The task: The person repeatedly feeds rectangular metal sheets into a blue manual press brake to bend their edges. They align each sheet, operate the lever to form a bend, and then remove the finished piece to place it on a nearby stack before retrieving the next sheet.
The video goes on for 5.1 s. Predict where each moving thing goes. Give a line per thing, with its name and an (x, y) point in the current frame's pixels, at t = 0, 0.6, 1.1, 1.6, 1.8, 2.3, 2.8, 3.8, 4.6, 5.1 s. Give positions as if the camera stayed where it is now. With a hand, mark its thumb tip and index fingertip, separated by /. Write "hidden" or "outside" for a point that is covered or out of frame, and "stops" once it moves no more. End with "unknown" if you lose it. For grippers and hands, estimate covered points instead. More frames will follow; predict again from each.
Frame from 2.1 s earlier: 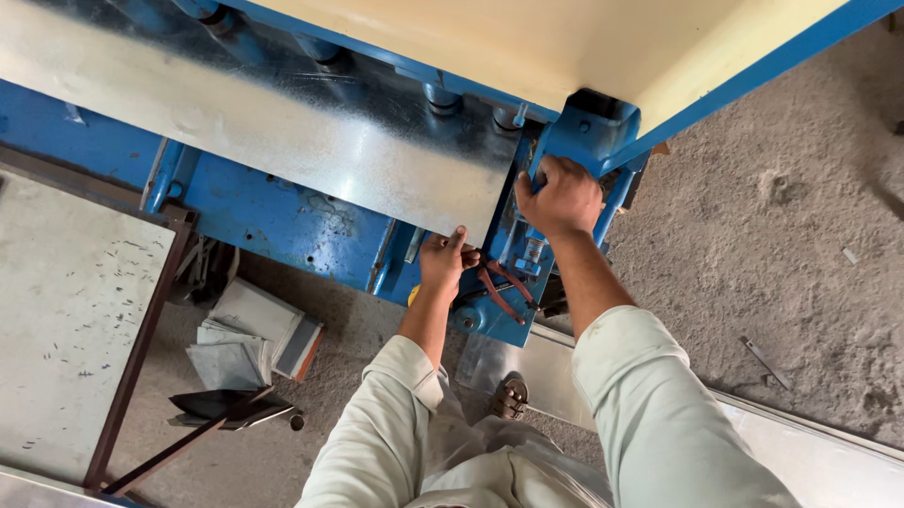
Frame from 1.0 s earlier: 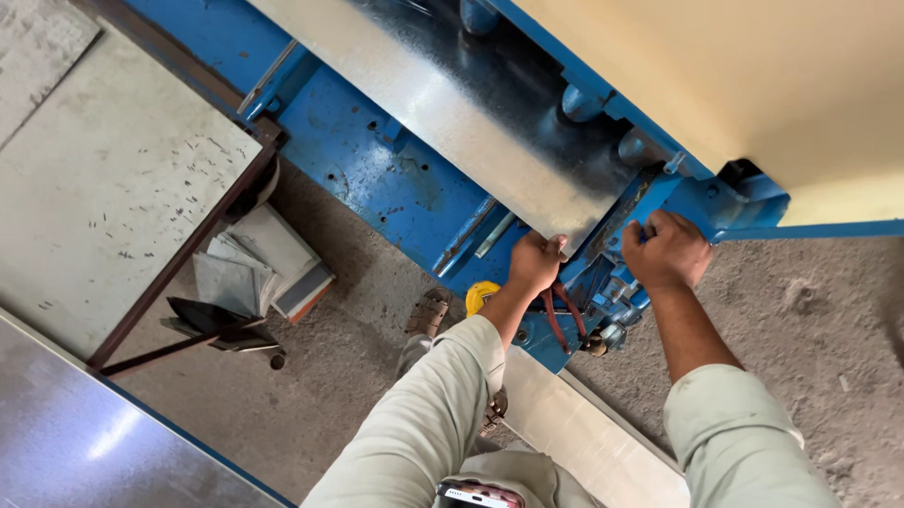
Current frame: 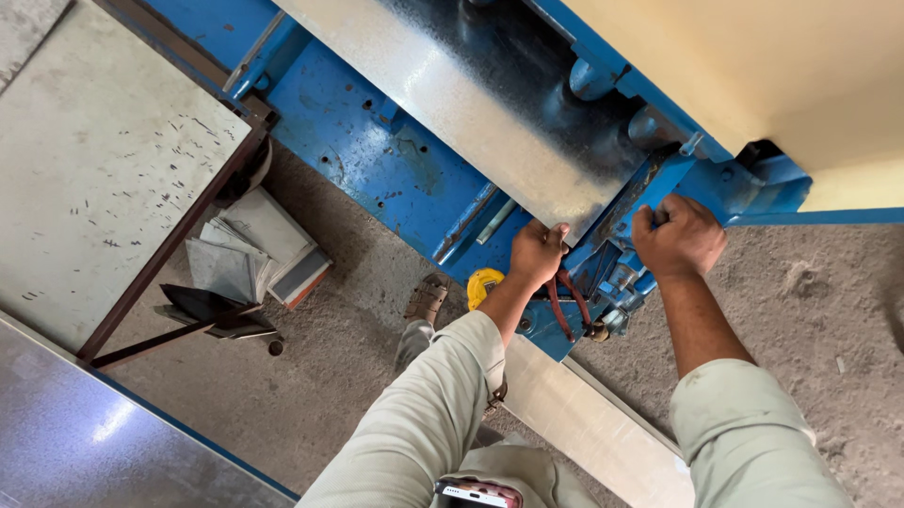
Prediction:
long galvanized metal sheet: (452, 82) (453, 84) (444, 67) (410, 43) (422, 53) (430, 79) (445, 76) (422, 63) (230, 140) (283, 298)
left hand: (567, 224)/(564, 229) (570, 225)/(567, 231) (575, 225)/(569, 235) (565, 224)/(552, 238) (563, 226)/(553, 240) (558, 229)/(553, 235) (558, 229)/(551, 240) (557, 230)/(550, 236) (443, 384)/(441, 394) outside/(505, 503)
right hand: (650, 208)/(665, 230) (654, 210)/(669, 233) (656, 208)/(669, 222) (651, 210)/(666, 219) (652, 213)/(667, 222) (652, 215)/(664, 219) (655, 217)/(665, 224) (658, 217)/(668, 225) (557, 336)/(553, 345) (559, 445)/(542, 416)

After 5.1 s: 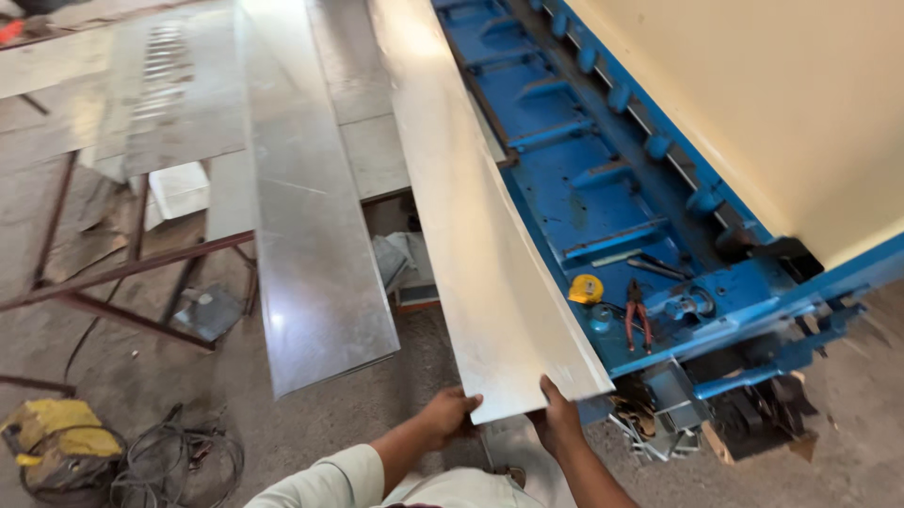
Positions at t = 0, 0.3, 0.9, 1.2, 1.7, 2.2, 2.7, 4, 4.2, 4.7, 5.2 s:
long galvanized metal sheet: (466, 198) (456, 283) outside outside outside hidden hidden (541, 425) stops
left hand: (480, 395)/(486, 399) outside outside outside unknown
right hand: (544, 377)/(540, 371) (581, 479)/(583, 460) outside outside unknown

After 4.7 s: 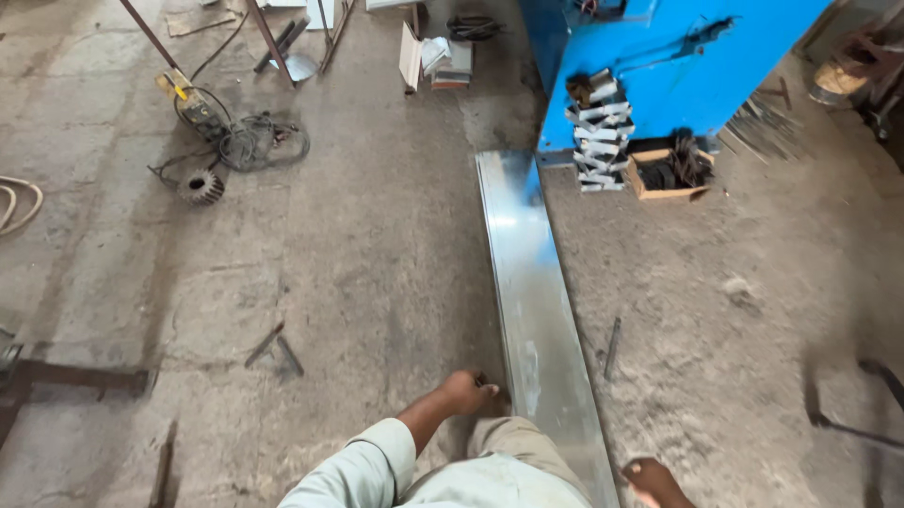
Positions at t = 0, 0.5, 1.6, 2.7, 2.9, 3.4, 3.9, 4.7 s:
left hand: (495, 391)/(482, 385) (434, 297)/(425, 299) (421, 71)/(415, 79) (384, 44)/(376, 54) (404, 34)/(403, 46) (534, 31)/(537, 35) (580, 47)/(581, 51) (585, 46)/(586, 52)
right hand: (610, 460)/(615, 459) (566, 282)/(571, 282) (514, 130)/(522, 136) (492, 69)/(496, 74) (502, 72)/(505, 77) (540, 76)/(542, 84) (624, 15)/(629, 25) (622, 21)/(620, 29)

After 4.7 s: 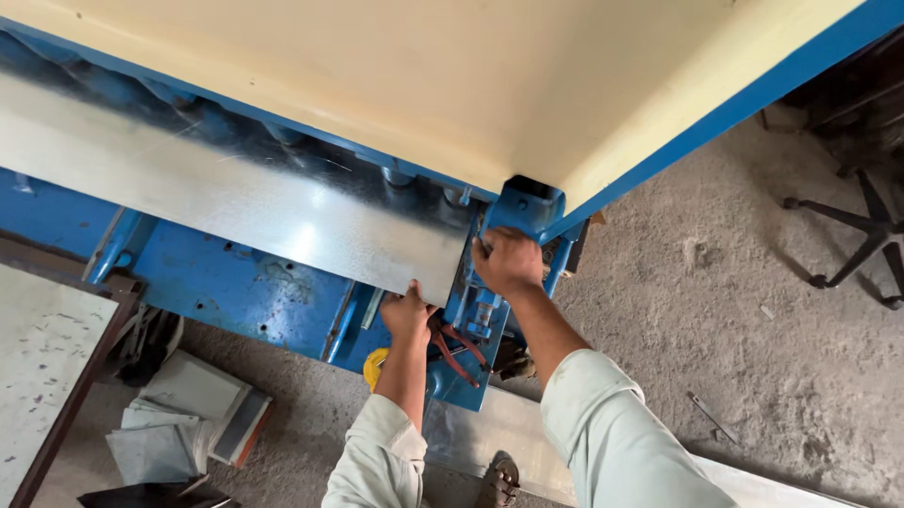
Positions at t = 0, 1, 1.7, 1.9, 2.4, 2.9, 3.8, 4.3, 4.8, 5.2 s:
long galvanized metal sheet: (240, 183) (232, 193) (254, 188) (250, 187) (180, 202) (195, 207) (234, 196) (193, 202) (144, 217) (140, 221)
left hand: (416, 281)/(413, 275) (400, 276)/(399, 278) (414, 279)/(416, 282) (412, 281)/(412, 286) (434, 279)/(434, 279) (432, 284)/(435, 296) (421, 301)/(417, 311) (443, 284)/(442, 297) (435, 261)/(435, 281) (432, 266)/(434, 283)
right hand: (477, 240)/(493, 255) (478, 236)/(495, 248) (481, 237)/(498, 253) (481, 240)/(497, 254) (486, 234)/(505, 245) (484, 249)/(500, 257) (473, 238)/(489, 250) (486, 251)/(501, 260) (489, 240)/(508, 254) (496, 241)/(515, 257)

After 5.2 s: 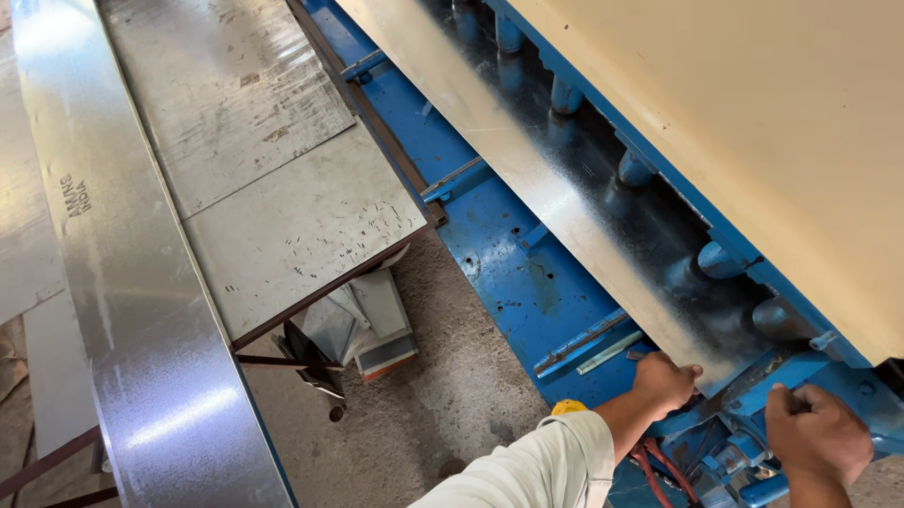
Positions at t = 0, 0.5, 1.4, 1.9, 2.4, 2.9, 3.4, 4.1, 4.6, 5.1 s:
long galvanized metal sheet: (551, 183) (547, 180) (576, 190) (588, 211) (601, 226) (596, 218) (577, 196) (587, 210) (589, 222) (604, 232)
left hand: (701, 366)/(685, 381) (700, 370)/(684, 385) (665, 381)/(659, 388) (661, 391)/(656, 397) (661, 394)/(651, 400) (663, 396)/(655, 401) (669, 402)/(664, 405) stops
right hand: (780, 393)/(791, 423) (786, 392)/(795, 420) (804, 421)/(813, 444) (805, 414)/(821, 440) (811, 416)/(828, 442) (813, 414)/(829, 440) (809, 414)/(824, 438) (821, 419)/(839, 447) (827, 408)/(847, 450) (821, 413)/(839, 452)

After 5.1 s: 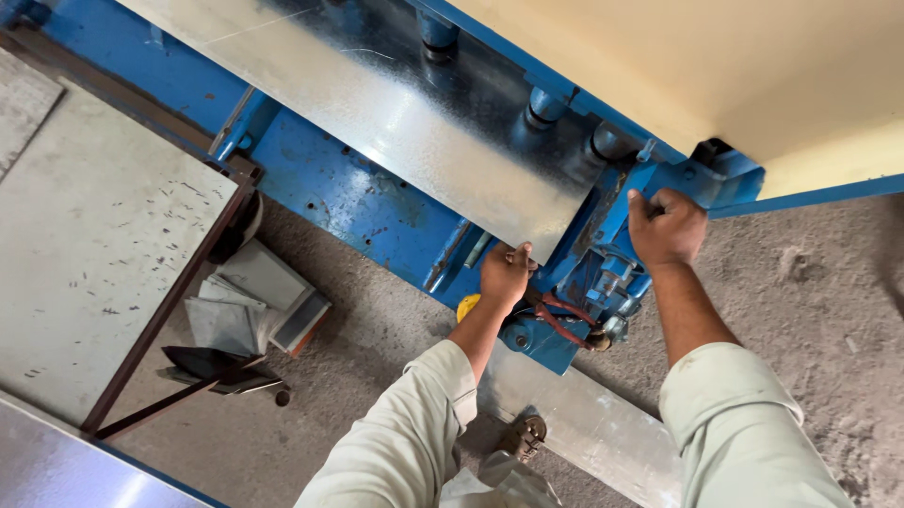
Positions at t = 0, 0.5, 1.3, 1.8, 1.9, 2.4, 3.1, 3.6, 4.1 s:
long galvanized metal sheet: (395, 106) (403, 114) (439, 136) (465, 140) (470, 143) (468, 144) (460, 144) (454, 143) (467, 147)
left hand: (529, 243)/(527, 253) (538, 247)/(536, 241) stops

